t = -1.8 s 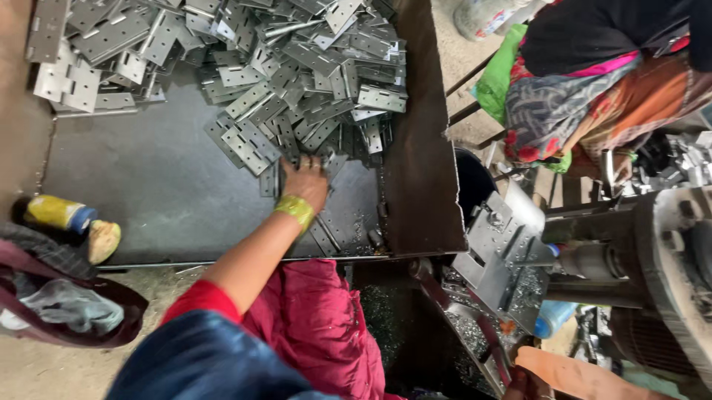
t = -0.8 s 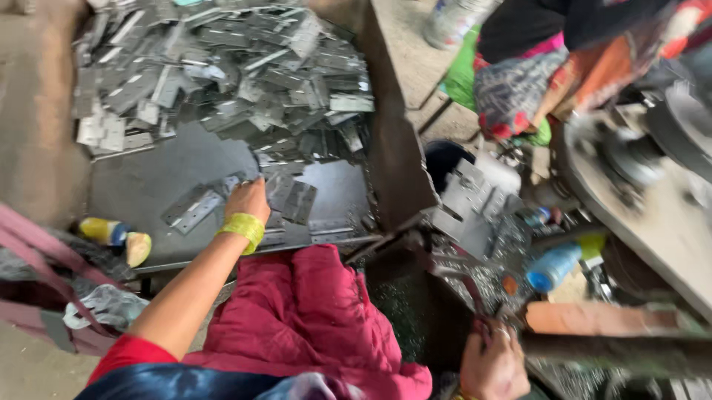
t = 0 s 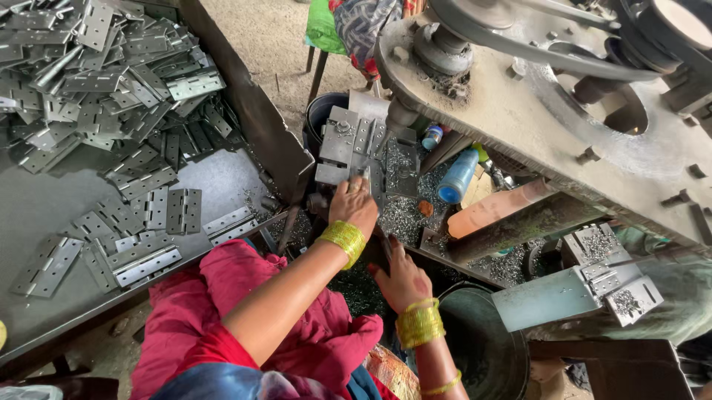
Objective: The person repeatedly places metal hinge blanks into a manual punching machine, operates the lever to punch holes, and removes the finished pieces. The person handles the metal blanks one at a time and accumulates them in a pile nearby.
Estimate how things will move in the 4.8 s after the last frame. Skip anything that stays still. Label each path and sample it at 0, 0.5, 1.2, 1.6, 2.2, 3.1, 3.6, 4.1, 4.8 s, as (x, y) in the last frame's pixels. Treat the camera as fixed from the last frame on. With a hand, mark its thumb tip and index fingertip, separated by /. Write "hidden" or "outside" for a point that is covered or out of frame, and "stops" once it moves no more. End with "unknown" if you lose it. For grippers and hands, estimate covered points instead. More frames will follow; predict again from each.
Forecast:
bent metal lever handle: (382, 239) (380, 258) (380, 255) (382, 256) (377, 263) (386, 238) (383, 229) (383, 259) (377, 267)
steel hinge blank: (360, 173) (364, 140) (367, 141) (372, 122) (375, 110) (372, 103) (372, 103) (372, 103) hidden
steel hinge blank: (400, 169) (400, 169) (400, 169) (400, 169) (400, 169) (395, 165) (369, 176) (364, 164) (363, 149)
left hand: (368, 211)/(360, 200) (361, 186)/(359, 176) (363, 192)/(356, 191) (367, 174)/(361, 166) (364, 175)/(361, 167) (385, 185)/(395, 178) (360, 200)/(356, 197) (368, 189)/(363, 184) (366, 181)/(363, 176)
right hand: (371, 268)/(397, 238) (377, 278)/(390, 271) (381, 283)/(390, 278) (380, 282)/(389, 279) (377, 290)/(387, 286) (398, 239)/(413, 225) (386, 241)/(397, 226) (381, 283)/(393, 278) (377, 279)/(387, 280)

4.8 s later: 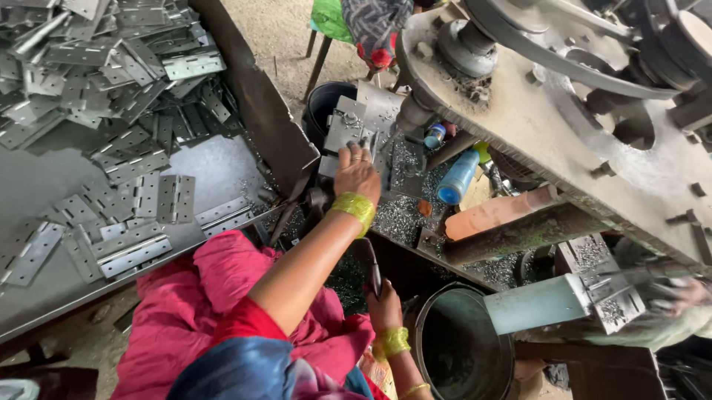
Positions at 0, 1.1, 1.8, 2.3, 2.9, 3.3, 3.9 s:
bent metal lever handle: (373, 264) (382, 243) (382, 227) (383, 236) (385, 233) (374, 263) (384, 244)
steel hinge blank: (367, 144) (373, 126) hidden hidden hidden hidden hidden
steel hinge blank: (132, 250) (132, 250) (139, 249) (365, 183) (371, 138) (372, 126) (379, 111)
left hand: (368, 178)/(364, 172) (365, 167)/(369, 156) (151, 245)/(151, 231) (370, 197)/(368, 198) (367, 191)/(358, 190) (370, 181)/(365, 169) (362, 174)/(360, 168)
right hand: (372, 277)/(381, 278) (384, 276)/(388, 279) (407, 242)/(415, 236) (397, 251)/(407, 237) (386, 244)/(397, 231) (369, 285)/(378, 278) (383, 276)/(395, 271)

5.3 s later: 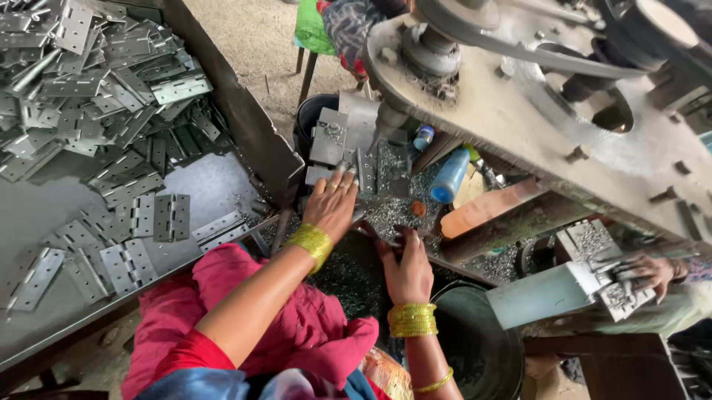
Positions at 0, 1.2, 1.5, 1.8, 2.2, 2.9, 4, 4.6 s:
bent metal lever handle: (374, 234) (373, 234) (378, 241) (376, 234) (371, 268) (374, 261) (375, 231) (378, 223)
steel hinge blank: (390, 170) (384, 178) (363, 177) (358, 171) (350, 156) (354, 139) hidden hidden
steel hinge blank: (171, 218) (171, 218) (171, 218) (171, 218) (171, 218) (171, 218) (170, 212) (174, 242)
left hand: (352, 200)/(350, 190) (358, 185)/(368, 175) (375, 202)/(359, 186) (350, 202)/(347, 202) (353, 185)/(352, 174) (348, 173)/(355, 165) (199, 222)/(196, 203) (172, 240)/(165, 231)
right hand: (387, 248)/(409, 233) (389, 240)/(403, 231) (388, 240)/(403, 230) (380, 242)/(391, 229) (376, 289)/(385, 279) (375, 285)/(387, 280) (402, 248)/(415, 237) (404, 233)/(413, 223)

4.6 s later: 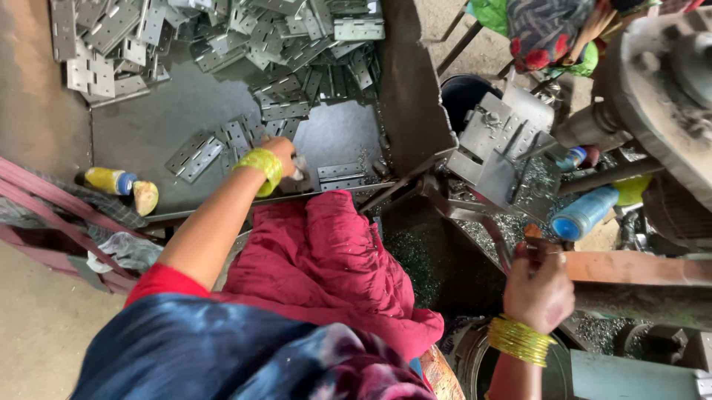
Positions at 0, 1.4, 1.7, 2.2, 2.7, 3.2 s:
bent metal lever handle: (493, 231) (461, 260) (469, 259) (466, 260) (456, 265) (485, 244)
steel hinge blank: (296, 170) (520, 136) (520, 132) (536, 111) (536, 102) (533, 102)
steel hinge blank: hidden (532, 187) (532, 187) (532, 187) (532, 187) (492, 186)
left hand: (292, 166)/(289, 156) (476, 196)/(462, 194) (484, 186)/(474, 184) (492, 172)/(489, 166) (492, 166)/(491, 156) (470, 204)/(476, 190)
right hand: (520, 254)/(534, 247) (452, 280)/(464, 284) (461, 281)/(474, 283) (459, 281)/(469, 285) (455, 283)/(459, 287) (502, 258)/(528, 253)

